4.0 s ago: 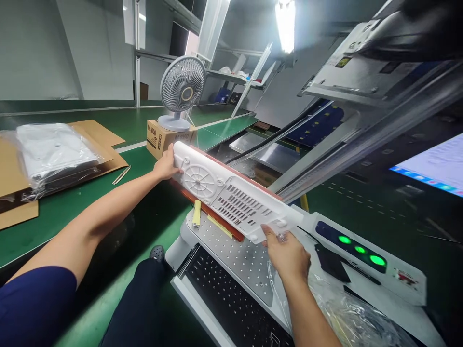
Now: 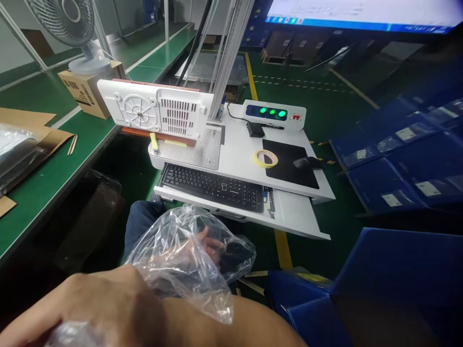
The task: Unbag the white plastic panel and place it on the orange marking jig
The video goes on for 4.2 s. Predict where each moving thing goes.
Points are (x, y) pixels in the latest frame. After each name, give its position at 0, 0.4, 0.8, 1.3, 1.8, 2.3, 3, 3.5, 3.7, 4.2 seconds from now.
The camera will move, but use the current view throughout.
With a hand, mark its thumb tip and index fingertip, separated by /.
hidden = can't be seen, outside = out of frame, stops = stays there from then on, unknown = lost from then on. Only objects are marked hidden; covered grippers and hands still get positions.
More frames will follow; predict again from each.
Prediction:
clear plastic bag: hidden (163, 222) (123, 218) (186, 248) (187, 243) (188, 250) (186, 253) (183, 236) (175, 232) (202, 201)

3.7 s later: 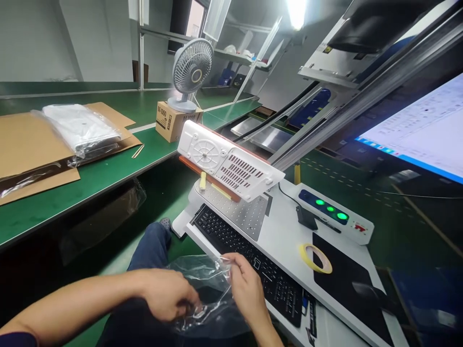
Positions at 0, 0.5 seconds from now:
clear plastic bag: (205, 292) (228, 261)
left hand: (181, 311)/(199, 315) (188, 150)/(181, 140)
right hand: (232, 264)/(222, 259) (256, 197)/(256, 205)

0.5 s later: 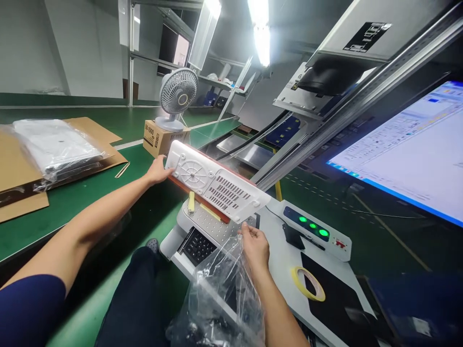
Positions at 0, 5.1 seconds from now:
white vented plastic panel: (214, 183) outside
clear plastic bag: (219, 299) (129, 296)
right hand: (243, 221)/(244, 229) outside

